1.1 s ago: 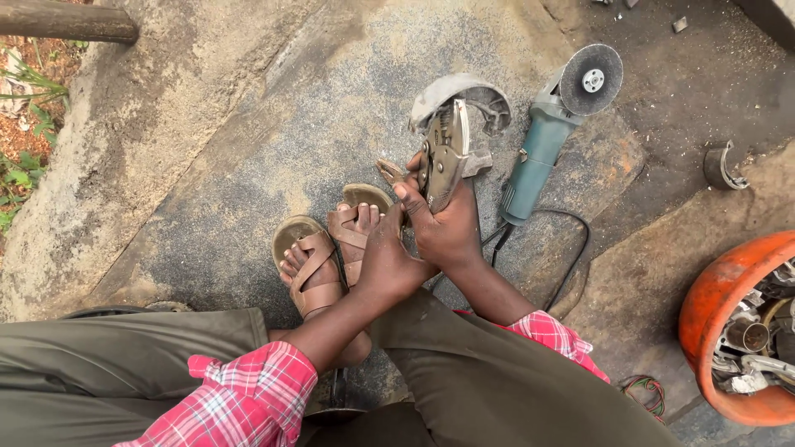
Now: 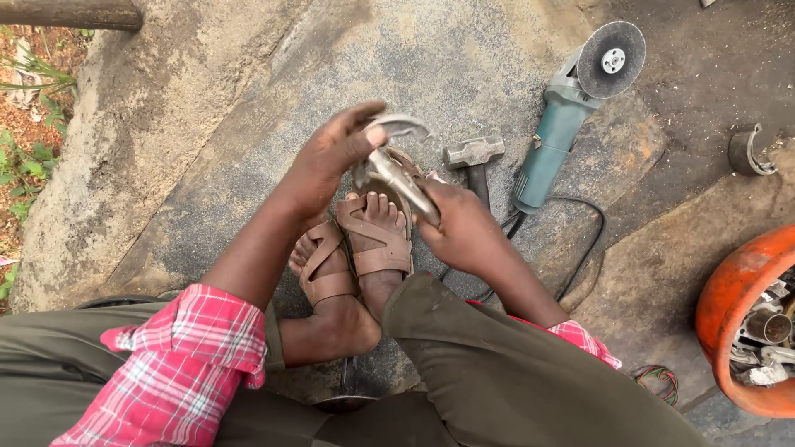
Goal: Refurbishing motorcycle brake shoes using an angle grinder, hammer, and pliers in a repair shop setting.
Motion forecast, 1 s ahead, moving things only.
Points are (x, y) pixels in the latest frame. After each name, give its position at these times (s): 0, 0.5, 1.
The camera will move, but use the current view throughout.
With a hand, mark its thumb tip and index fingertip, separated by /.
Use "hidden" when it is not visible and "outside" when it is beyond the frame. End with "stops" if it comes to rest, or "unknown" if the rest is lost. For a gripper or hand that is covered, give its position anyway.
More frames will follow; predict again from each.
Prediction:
metal locking pliers: (404, 186) (387, 209) (394, 125)
curved metal brake shoe: (395, 125) (384, 137) (438, 76)
left hand: (384, 142)/(379, 118) (392, 130)/(391, 133) (391, 188)/(374, 140)
right hand: (415, 215)/(415, 186) (384, 244)/(403, 225) (361, 141)/(361, 151)

